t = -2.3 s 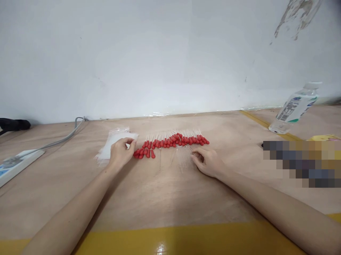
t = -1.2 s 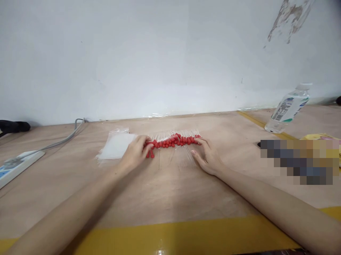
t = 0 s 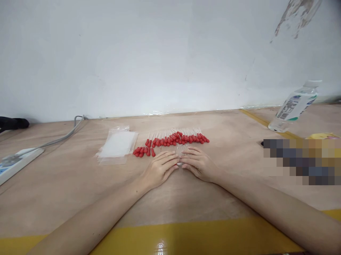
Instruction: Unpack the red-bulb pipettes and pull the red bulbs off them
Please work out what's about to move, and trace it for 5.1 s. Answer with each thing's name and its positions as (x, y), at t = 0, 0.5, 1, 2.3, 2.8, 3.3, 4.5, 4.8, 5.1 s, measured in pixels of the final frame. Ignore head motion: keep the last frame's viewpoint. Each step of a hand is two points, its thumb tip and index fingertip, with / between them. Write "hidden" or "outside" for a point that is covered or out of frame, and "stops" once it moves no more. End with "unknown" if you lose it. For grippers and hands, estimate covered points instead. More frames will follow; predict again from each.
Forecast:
clear glass pipette: (181, 164) (181, 166) (183, 167) (191, 155) hidden hidden hidden hidden hidden
red pipette bulb: hidden hidden hidden hidden (144, 136) (171, 162) (174, 167) (174, 168) (158, 154)
clear glass pipette: hidden hidden hidden hidden (147, 132) (183, 162) (180, 167) (182, 168) (195, 152)
left hand: (176, 167)/(181, 161) (174, 168)/(180, 166) (174, 170)/(179, 168) (139, 143)/(140, 143) (145, 137)/(141, 141) (168, 164)/(168, 163) (175, 170)/(179, 167) (175, 171)/(178, 168) (158, 153)/(160, 152)
right hand: (184, 166)/(179, 162) (185, 168)/(180, 166) (192, 168)/(183, 167) (193, 158)/(194, 153) (198, 150)/(196, 150) (190, 165)/(185, 151) (185, 170)/(179, 167) (189, 170)/(183, 167) (202, 155)/(196, 152)

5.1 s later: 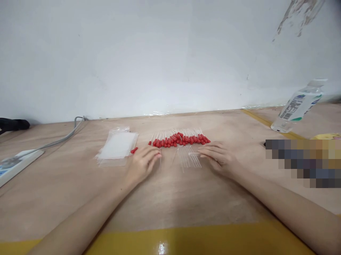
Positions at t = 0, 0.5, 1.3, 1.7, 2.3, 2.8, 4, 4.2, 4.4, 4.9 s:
red pipette bulb: (159, 155) (132, 150) hidden hidden hidden hidden hidden hidden hidden hidden
red pipette bulb: hidden hidden hidden (150, 142) (164, 161) (173, 168) (175, 173) (157, 158) (133, 142) hidden
clear glass pipette: hidden hidden hidden (156, 136) (179, 157) (181, 167) (183, 172) (199, 152) (202, 146) (199, 151)
left hand: (158, 155)/(160, 153) (134, 141)/(131, 145) (150, 140)/(147, 140) (150, 144)/(146, 146) (163, 163)/(163, 162) (176, 172)/(180, 163) (175, 176)/(177, 174) (156, 156)/(158, 155) (136, 140)/(135, 141) (143, 137)/(139, 138)
right hand: (203, 156)/(198, 153) (203, 152)/(199, 149) (201, 151)/(198, 154) (201, 150)/(200, 155) (194, 164)/(189, 148) (185, 169)/(179, 165) (195, 174)/(186, 172) (206, 156)/(200, 152) (208, 149)/(204, 147) (203, 154)/(199, 152)

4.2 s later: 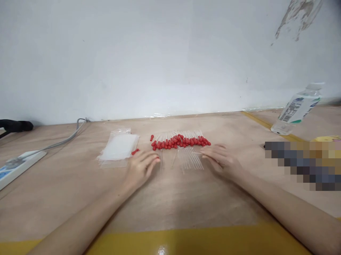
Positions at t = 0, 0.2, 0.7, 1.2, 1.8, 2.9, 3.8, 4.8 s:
red pipette bulb: (158, 160) (134, 144) hidden hidden hidden hidden hidden hidden
red pipette bulb: hidden hidden hidden hidden (153, 145) (172, 170) (155, 161) (140, 146)
clear glass pipette: hidden hidden hidden hidden (156, 139) (181, 169) (197, 152) (193, 160)
left hand: (157, 158)/(159, 157) (137, 142)/(136, 143) (144, 139)/(140, 140) (148, 140)/(143, 142) (155, 144)/(149, 144) (175, 175)/(176, 164) (159, 165)/(162, 164) (144, 141)/(141, 143)
right hand: (206, 158)/(200, 154) (208, 151)/(204, 149) (203, 156)/(199, 154) (200, 155)/(198, 156) (201, 153)/(199, 154) (187, 169)/(181, 166) (202, 160)/(194, 155) (191, 167)/(188, 158)

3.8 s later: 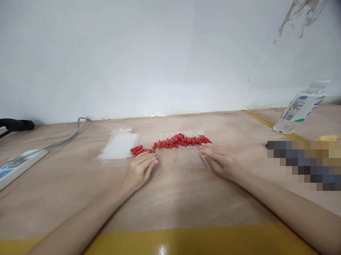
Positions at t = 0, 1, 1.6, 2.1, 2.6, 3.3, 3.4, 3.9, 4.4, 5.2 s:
red pipette bulb: (156, 159) (141, 144) hidden hidden hidden hidden hidden hidden hidden hidden
clear glass pipette: (199, 151) (195, 159) hidden hidden hidden hidden hidden hidden hidden hidden
red pipette bulb: hidden hidden (154, 144) (162, 149) (165, 153) (178, 166) (178, 168) (179, 173) (162, 162) (133, 142)
clear glass pipette: hidden hidden (157, 138) (174, 141) (178, 147) (185, 166) (184, 167) (184, 173) (198, 152) (201, 153)
left hand: (160, 164)/(164, 163) (145, 139)/(143, 141) (154, 142)/(151, 145) (160, 152)/(161, 151) (162, 158)/(164, 156) (175, 171)/(179, 164) (178, 174)/(182, 165) (179, 174)/(181, 173) (162, 160)/(164, 157) (139, 138)/(138, 140)
right hand: (203, 159)/(195, 154) (192, 166)/(190, 157) (204, 150)/(199, 149) (206, 151)/(208, 147) (199, 150)/(198, 148) (188, 168)/(183, 164) (187, 169)/(183, 167) (189, 173)/(184, 173) (204, 157)/(199, 153) (202, 153)/(201, 153)

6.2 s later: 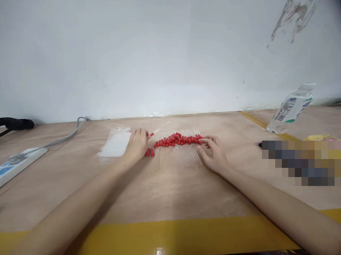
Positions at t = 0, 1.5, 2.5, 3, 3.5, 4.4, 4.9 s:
red pipette bulb: (151, 135) (174, 169) (172, 174) (129, 139) hidden hidden hidden
clear glass pipette: (161, 127) (178, 169) (179, 173) (202, 147) (199, 154) hidden hidden
red pipette bulb: hidden hidden hidden hidden (156, 146) (149, 135) (155, 150)
clear glass pipette: hidden hidden hidden hidden hidden (154, 125) (162, 140)
left hand: (151, 136)/(149, 137) (173, 172)/(177, 169) (172, 177)/(176, 175) (137, 136)/(136, 140) (144, 138)/(141, 138) (151, 134)/(150, 138) (155, 153)/(155, 154)
right hand: (200, 148)/(199, 141) (182, 171)/(178, 170) (188, 174)/(181, 172) (204, 149)/(202, 149) (203, 153)/(198, 153) (201, 151)/(197, 153) (197, 151)/(195, 152)

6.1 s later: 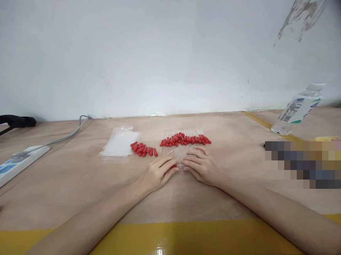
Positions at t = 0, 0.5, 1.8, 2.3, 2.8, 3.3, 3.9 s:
red pipette bulb: (175, 166) (176, 169) (134, 138) hidden hidden hidden hidden
clear glass pipette: (181, 166) (181, 169) (207, 147) (203, 154) hidden hidden hidden
red-bulb glass pipette: hidden hidden hidden hidden hidden (157, 128) (181, 164)
left hand: (177, 170)/(180, 163) (178, 171)/(181, 167) (141, 136)/(139, 136) (154, 138)/(151, 138) unknown
right hand: (186, 168)/(181, 164) (185, 171)/(180, 168) (210, 149)/(207, 146) (204, 152)/(202, 151) (206, 147)/(205, 152) (207, 144)/(205, 143) (187, 165)/(183, 162)

